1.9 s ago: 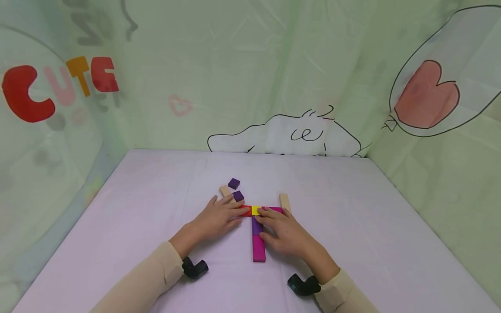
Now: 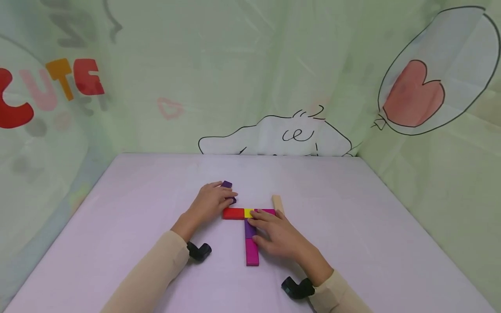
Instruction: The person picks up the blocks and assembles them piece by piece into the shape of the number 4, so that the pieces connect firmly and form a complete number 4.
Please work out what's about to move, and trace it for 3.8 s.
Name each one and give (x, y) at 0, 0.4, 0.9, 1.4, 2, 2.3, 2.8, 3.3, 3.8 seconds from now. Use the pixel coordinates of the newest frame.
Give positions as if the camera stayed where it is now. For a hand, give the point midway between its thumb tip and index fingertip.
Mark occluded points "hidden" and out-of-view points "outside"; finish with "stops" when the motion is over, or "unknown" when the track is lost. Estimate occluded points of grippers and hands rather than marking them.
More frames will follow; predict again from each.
small dark purple square block: (233, 201) (234, 201) (233, 199) (232, 196) (222, 202) (215, 209) (213, 214) (215, 214) (217, 211)
left hand: (247, 199) (247, 200) (247, 200) (247, 197) (238, 201) (232, 208) stops

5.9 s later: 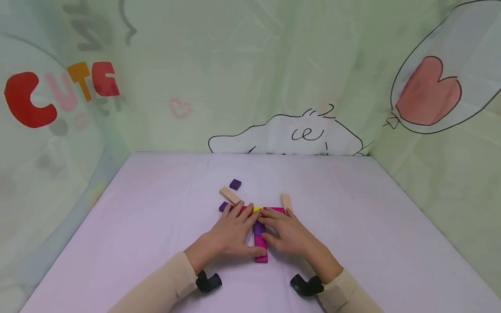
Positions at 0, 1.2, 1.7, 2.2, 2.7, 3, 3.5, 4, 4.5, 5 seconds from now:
natural wood rectangular block: (287, 203) (287, 203) (287, 203) (287, 204) (287, 204) (288, 203) (283, 195) (263, 194) (258, 195) (257, 196)
right hand: (271, 227) (271, 226) (285, 211) (297, 205) (296, 204) (297, 202) (290, 194) (271, 193) (266, 195) (266, 197)

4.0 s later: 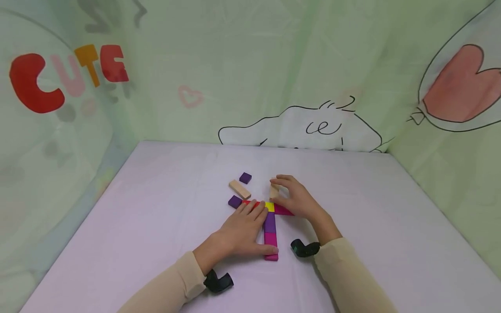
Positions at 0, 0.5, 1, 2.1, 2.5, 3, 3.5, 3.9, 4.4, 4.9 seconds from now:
right hand: (283, 189) (277, 191) (277, 194) (276, 197) (278, 201) (278, 203) (279, 201) (277, 195) (259, 188) (251, 187)

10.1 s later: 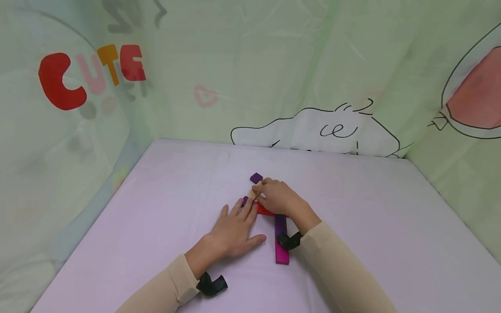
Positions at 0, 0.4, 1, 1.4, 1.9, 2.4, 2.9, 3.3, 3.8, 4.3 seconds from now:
small dark purple square block: (256, 178) (256, 178) (257, 177) (257, 177) (259, 175) (264, 174) (265, 177) stops
right hand: (266, 193) (267, 191) (264, 186) (264, 187) (265, 185) (270, 184) unknown

